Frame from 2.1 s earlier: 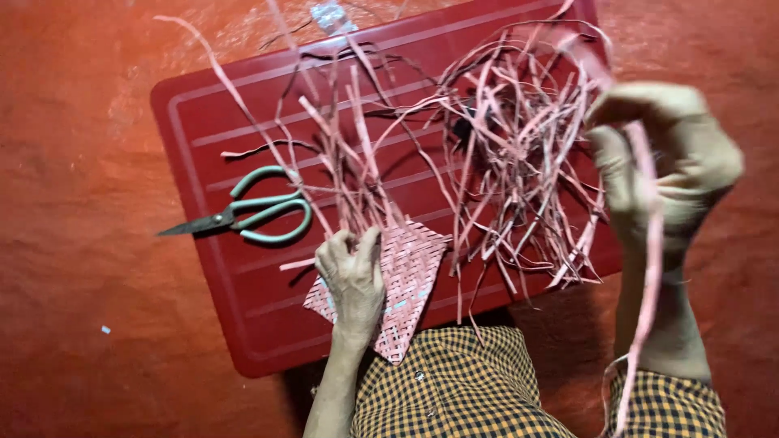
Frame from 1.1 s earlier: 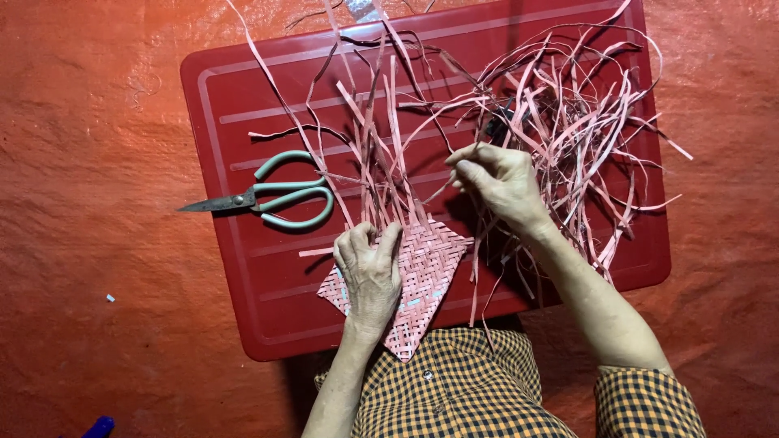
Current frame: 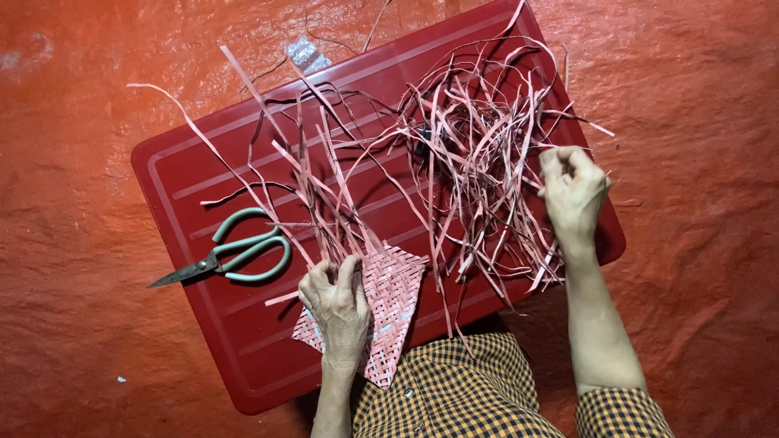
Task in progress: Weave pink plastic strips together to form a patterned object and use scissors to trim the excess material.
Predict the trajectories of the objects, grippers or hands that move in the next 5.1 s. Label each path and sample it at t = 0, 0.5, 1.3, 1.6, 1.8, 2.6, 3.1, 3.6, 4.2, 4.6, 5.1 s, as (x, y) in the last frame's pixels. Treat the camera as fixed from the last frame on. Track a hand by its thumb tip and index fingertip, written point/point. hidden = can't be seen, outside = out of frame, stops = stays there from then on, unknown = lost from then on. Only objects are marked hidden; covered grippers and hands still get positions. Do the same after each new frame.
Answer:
pink woven piece: (365, 307) (366, 305) (365, 307) (362, 309) (359, 308) (352, 312) (350, 313) (349, 313) (350, 315) (361, 320) (358, 316)
pink plastic strip: hidden (524, 141) (670, 108) (360, 178) (324, 158) (359, 151) (352, 157) (364, 142) (363, 143) hidden hidden
left hand: (356, 274)/(357, 261) (356, 274)/(357, 262) (354, 271)/(355, 256) (352, 276)/(355, 259) (352, 275)/(350, 258) (384, 269)/(345, 268) (382, 270)/(344, 269) (380, 270)/(344, 268) (379, 271)/(347, 270) (372, 286)/(355, 270) (375, 294)/(360, 281)
right hand: (549, 151)/(543, 161) (520, 185)/(520, 184) (596, 160)/(601, 169) (368, 252)/(367, 254) (347, 233)/(346, 229) (372, 243)/(371, 238) (369, 253)/(368, 244) (374, 244)/(367, 237) (380, 237)/(381, 229) (269, 266)/(256, 262) (247, 259)/(240, 248)

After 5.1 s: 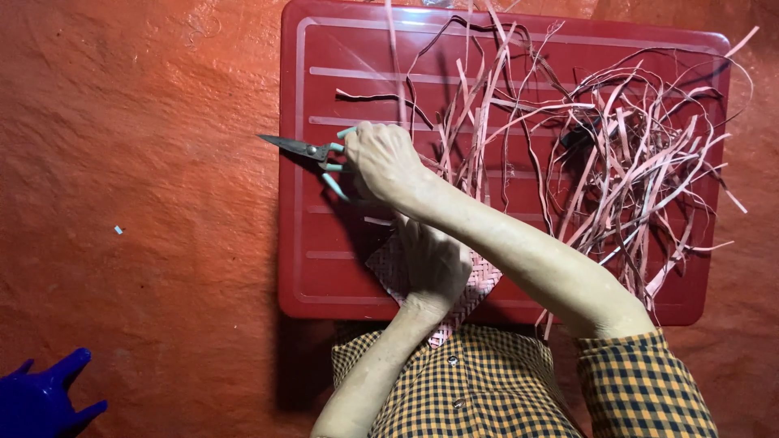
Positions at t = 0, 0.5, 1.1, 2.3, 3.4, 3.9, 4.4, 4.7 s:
scissors with pale green handles: (333, 157) (552, 226) (589, 269) (581, 263) (578, 266) (569, 280) (451, 220) (331, 186)
pink woven piece: (436, 268) (448, 273) (453, 273) (451, 274) (449, 273) (448, 274) (438, 275) (455, 272)
left hand: (463, 254)/(451, 236) (464, 236)/(459, 228) (469, 236)/(465, 229) (468, 236)/(464, 228) (466, 238)/(464, 226) (466, 238)/(464, 232) (466, 232)/(449, 219) (468, 230)/(457, 218)
right hand: (360, 166)/(361, 151) (543, 264)/(555, 209) (583, 297)/(610, 273) (578, 287)/(607, 268) (572, 289)/(605, 276) (566, 298)/(586, 291) (475, 260)/(479, 234) (342, 212)/(354, 184)

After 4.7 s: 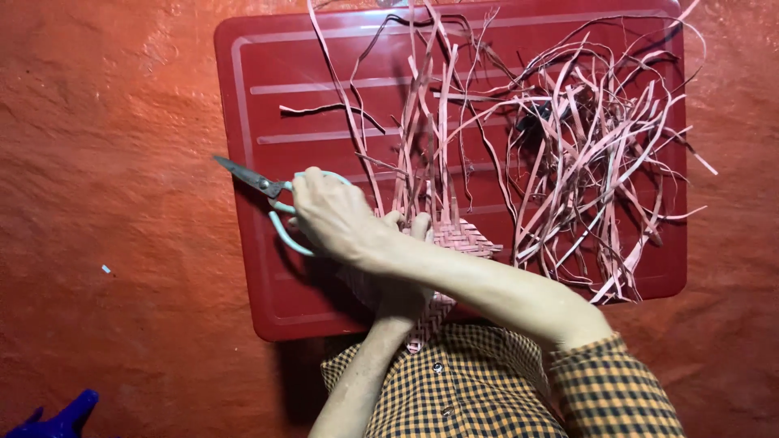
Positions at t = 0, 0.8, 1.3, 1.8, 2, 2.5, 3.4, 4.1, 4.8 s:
pink plastic strip: hidden hidden (528, 102) (475, 121) (470, 119) (461, 127) (510, 135) (489, 136) (485, 138)
left hand: (429, 224)/(415, 214) (430, 231)/(430, 223) (464, 239)/(432, 224) (458, 238)/(429, 226) (456, 238)/(429, 225) (454, 237)/(428, 226) (456, 235)/(428, 232) stops
right hand: (301, 223)/(307, 194) (462, 192)/(481, 187) (488, 193)/(490, 188) (462, 209)/(463, 206) (461, 208)/(464, 207) (462, 216)/(465, 213) (467, 227)/(470, 221) (460, 214)/(463, 208) (463, 217)/(463, 211)

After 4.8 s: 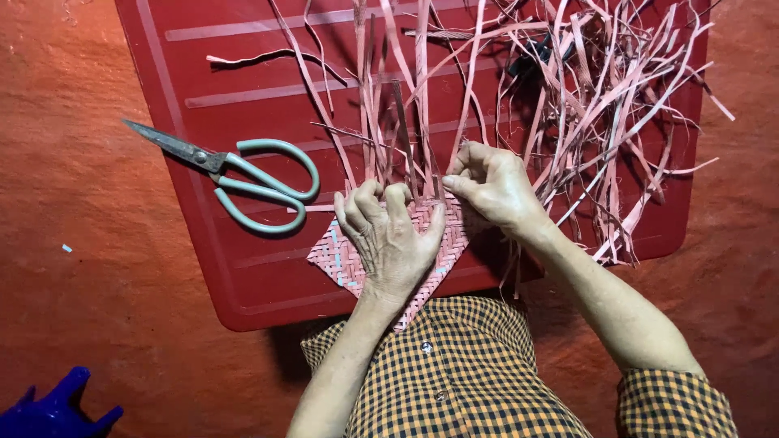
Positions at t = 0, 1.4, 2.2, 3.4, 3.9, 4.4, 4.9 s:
pink plastic strip: (470, 85) (469, 89) (440, 94) (447, 93) (462, 81) (472, 83) (471, 81)
left hand: (444, 205)/(406, 204) (442, 207)/(406, 205) (441, 209)/(407, 206) (409, 210)/(412, 202) (402, 236)/(418, 205) (421, 234)/(421, 198) (422, 232)/(421, 198)
right hand: (447, 181)/(446, 174) (447, 187)/(448, 180) (448, 185)/(448, 189) (446, 191)/(451, 192) (453, 185)/(453, 186) (455, 190)/(457, 194) (456, 185)/(459, 191)

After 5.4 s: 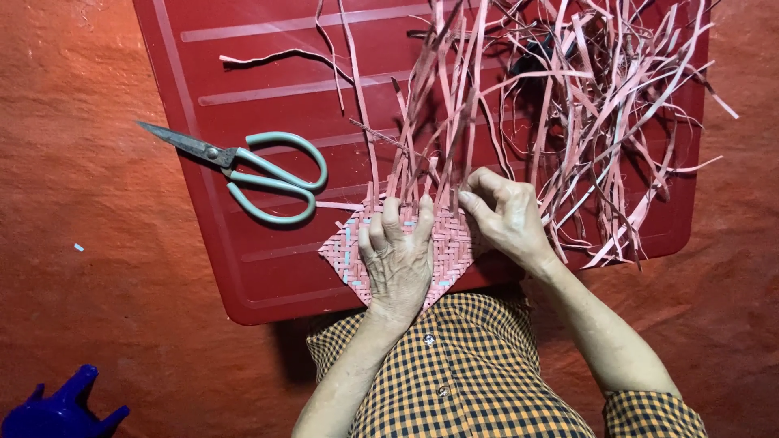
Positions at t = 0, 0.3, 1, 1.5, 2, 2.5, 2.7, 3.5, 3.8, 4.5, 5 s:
pink woven piece: (400, 249) (402, 249) (397, 251) (398, 256) (402, 257) (407, 257) (410, 261) (417, 256) (408, 254) stops
pink plastic strip: (475, 88) (488, 96) (496, 102) (467, 118) (471, 120) (475, 114) (478, 101) hidden hidden hidden hidden
left hand: (426, 231)/(425, 201) (425, 230)/(428, 202) (427, 232)/(425, 205) (463, 240)/(435, 206) (443, 214)/(429, 222) (434, 217)/(433, 212) (430, 217)/(433, 213) (445, 194)/(432, 191) (445, 195)/(432, 194) (441, 191)/(422, 163) (427, 213)/(442, 194)
right hand: (456, 193)/(460, 199) (465, 200)/(465, 198) (462, 197)/(468, 197) (464, 205)/(468, 220) (470, 224)/(459, 218) (460, 228)/(481, 184) (457, 213)/(460, 203) (453, 187)/(447, 177) (459, 188)/(454, 182) (459, 186)/(462, 187) (462, 184)/(463, 185)

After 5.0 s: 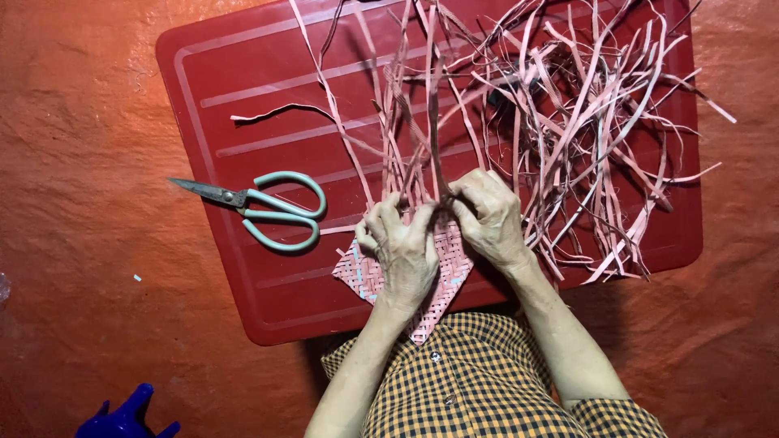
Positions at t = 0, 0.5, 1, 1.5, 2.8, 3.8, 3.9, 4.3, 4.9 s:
left hand: (422, 226)/(433, 206) (404, 227)/(414, 200) (407, 224)/(394, 220) (396, 233)/(416, 213) (426, 214)/(441, 194) (438, 213)/(437, 217) (438, 218)/(438, 217) (422, 201)/(427, 193) (441, 195)/(436, 214)
right hand: (451, 196)/(451, 197) (450, 196)/(452, 200) (448, 197)/(453, 201) (449, 197)/(454, 201) (457, 201)/(451, 200) (459, 203)/(455, 202) (459, 205)/(454, 203) (456, 225)/(456, 200) (466, 215)/(468, 206)

